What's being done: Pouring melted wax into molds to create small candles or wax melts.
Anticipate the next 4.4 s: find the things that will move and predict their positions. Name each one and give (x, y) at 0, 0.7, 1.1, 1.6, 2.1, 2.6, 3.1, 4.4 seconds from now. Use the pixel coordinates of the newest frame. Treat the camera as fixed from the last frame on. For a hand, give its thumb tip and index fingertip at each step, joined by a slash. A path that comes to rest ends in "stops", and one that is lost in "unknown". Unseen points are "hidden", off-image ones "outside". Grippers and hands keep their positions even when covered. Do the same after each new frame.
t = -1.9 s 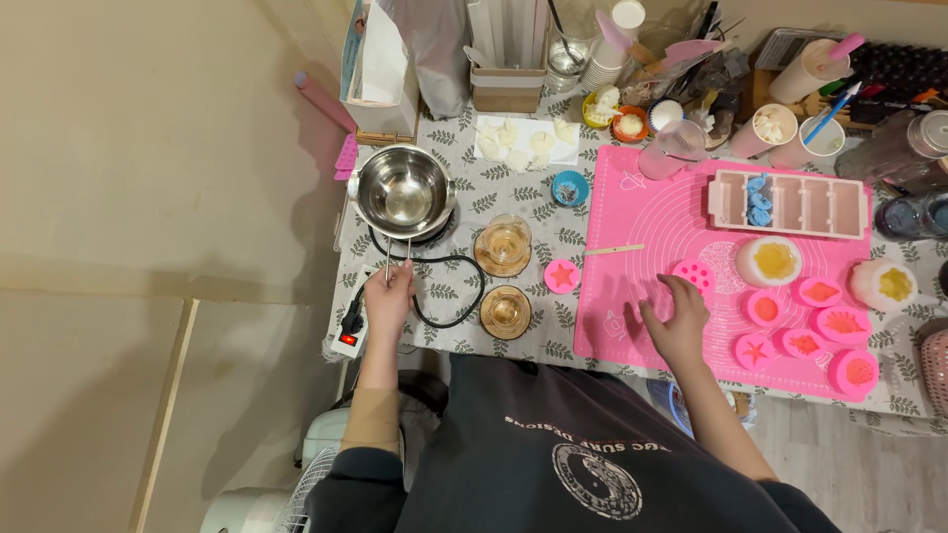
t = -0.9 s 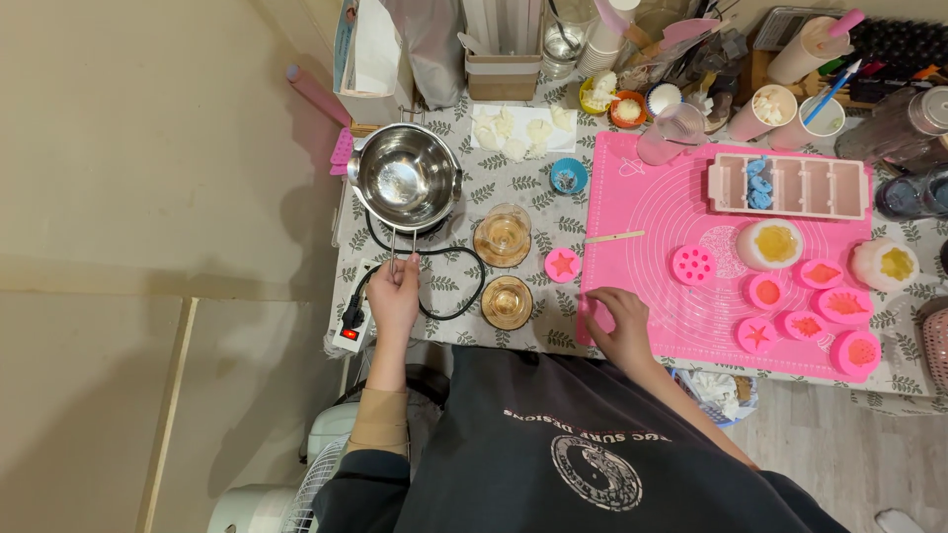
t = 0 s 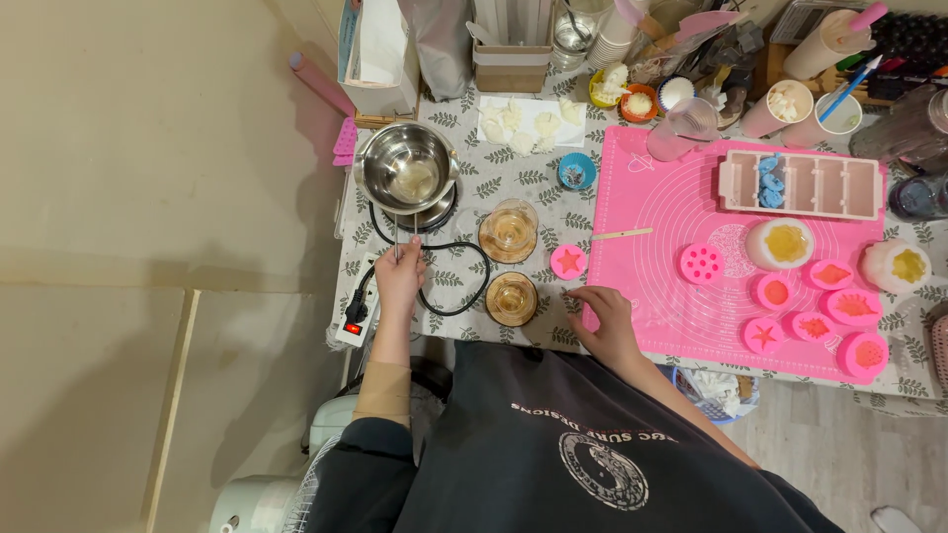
stainless steel melting pot with wire handle: (406, 167) (402, 170) (406, 162) (403, 162) (406, 174) (414, 165) (464, 144) (510, 152)
small clear glass beaker: (511, 298) (510, 299) (516, 296) (526, 291) (553, 250) (547, 247) (542, 236) (531, 217)
left hand: (416, 238)/(418, 256) (415, 240)/(418, 258) (418, 236)/(424, 251) (415, 233)/(430, 246) (410, 241)/(420, 259) (407, 252)/(420, 271) (425, 253)/(436, 279) (436, 261)/(409, 281)
right hand: (571, 317)/(571, 295) (518, 334)/(525, 281) (515, 319)/(518, 278) (520, 311)/(527, 273) (542, 266)/(557, 227) (536, 263)/(548, 226) (531, 254)/(544, 215) (515, 234)/(533, 195)

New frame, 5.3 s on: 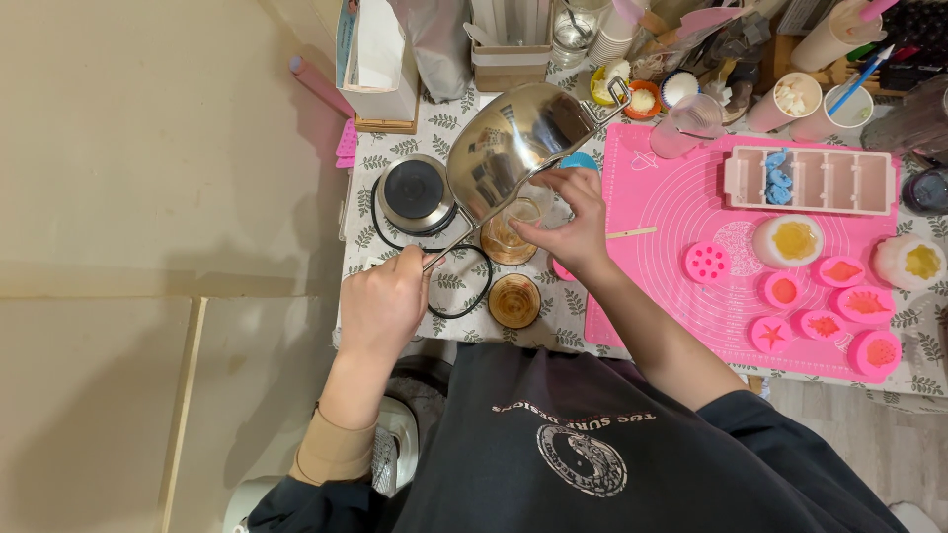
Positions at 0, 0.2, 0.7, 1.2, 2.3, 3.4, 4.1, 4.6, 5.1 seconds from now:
stainless steel melting pot with wire handle: (515, 145) (516, 147) (513, 146) (509, 145) (390, 156) stops
small clear glass beaker: (538, 207) (538, 206) (536, 204) (540, 202) (569, 212) (770, 287) (770, 282) (757, 272) (749, 271)
left hand: (433, 259)/(411, 272) (433, 260)/(410, 274) (431, 263)/(413, 273) (432, 268)/(419, 267) (389, 233)/(408, 257) (390, 222)/(415, 238) (645, 296)/(641, 285) (691, 294)/(685, 231) (688, 287)/(693, 241)
right hand: (518, 222)/(536, 181) (516, 221)/(537, 182) (516, 220)/(535, 181) (519, 218)/(540, 180) (560, 224)/(579, 187) (750, 294)/(790, 277) (755, 294)/(782, 261) (734, 283)/(760, 253) (729, 288)/(749, 256)

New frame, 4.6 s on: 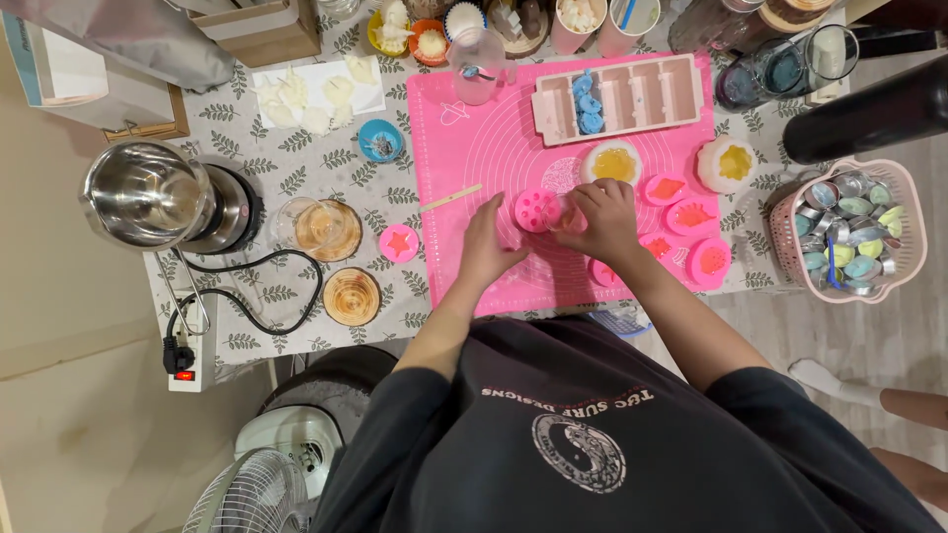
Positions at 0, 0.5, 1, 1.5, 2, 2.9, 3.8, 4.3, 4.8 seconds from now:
left hand: (528, 250)/(501, 192) (532, 239)/(523, 193) (535, 244)/(527, 195) stops

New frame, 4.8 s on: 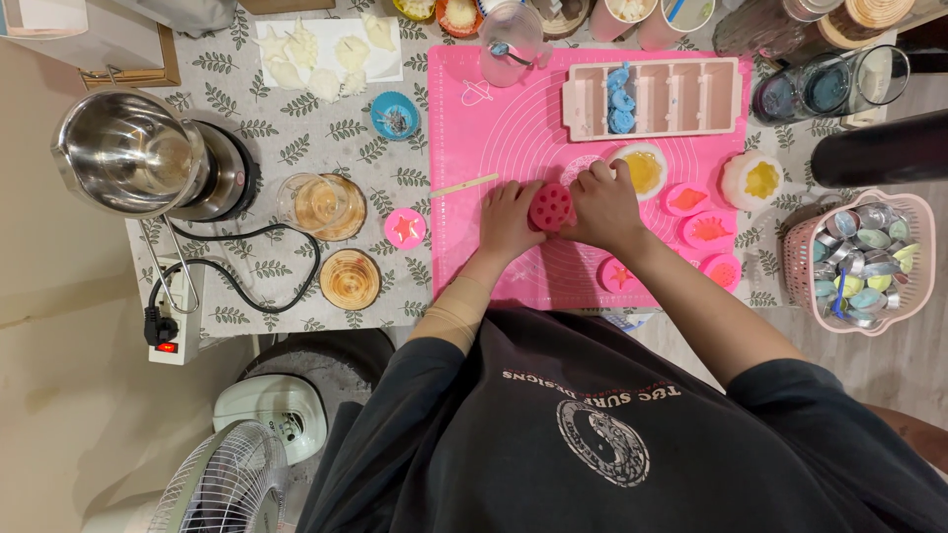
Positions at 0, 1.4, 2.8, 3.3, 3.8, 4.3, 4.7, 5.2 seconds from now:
right hand: (563, 227)/(581, 195) (563, 226)/(580, 192) (578, 240)/(590, 204) stops

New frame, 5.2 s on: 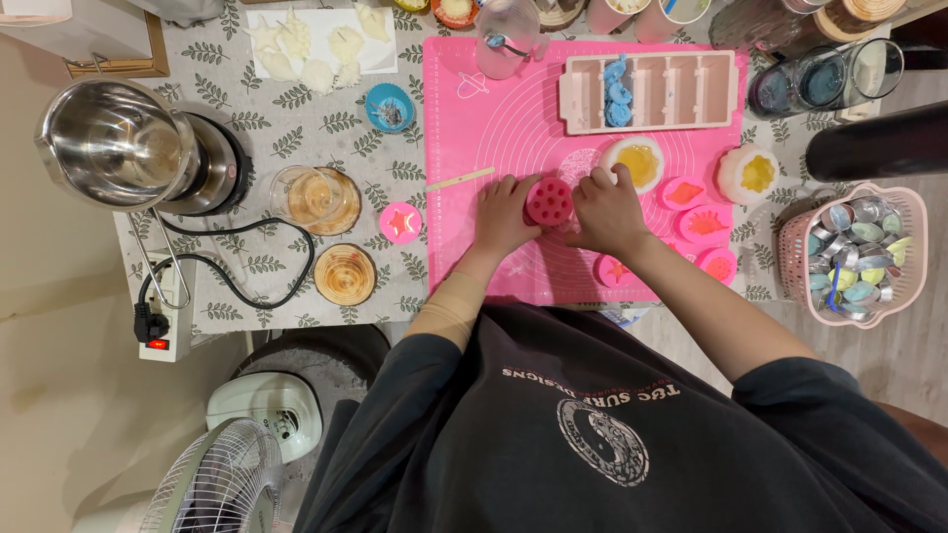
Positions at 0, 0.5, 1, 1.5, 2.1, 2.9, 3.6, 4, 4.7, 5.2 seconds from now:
right hand: (573, 231)/(585, 203) (572, 234)/(586, 197) (580, 225)/(597, 189) stops

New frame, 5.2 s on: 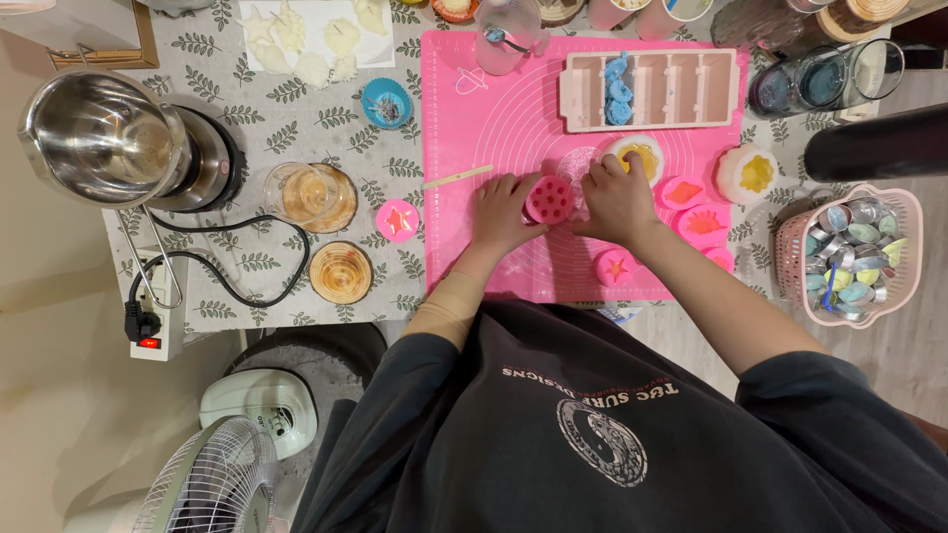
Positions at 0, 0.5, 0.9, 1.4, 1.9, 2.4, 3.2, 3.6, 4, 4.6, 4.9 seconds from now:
right hand: (577, 222)/(595, 189) (577, 221)/(595, 190) (577, 221)/(594, 190) (577, 225)/(595, 189) (578, 224)/(591, 186) (568, 233)/(578, 190) (563, 234)/(578, 199) stops

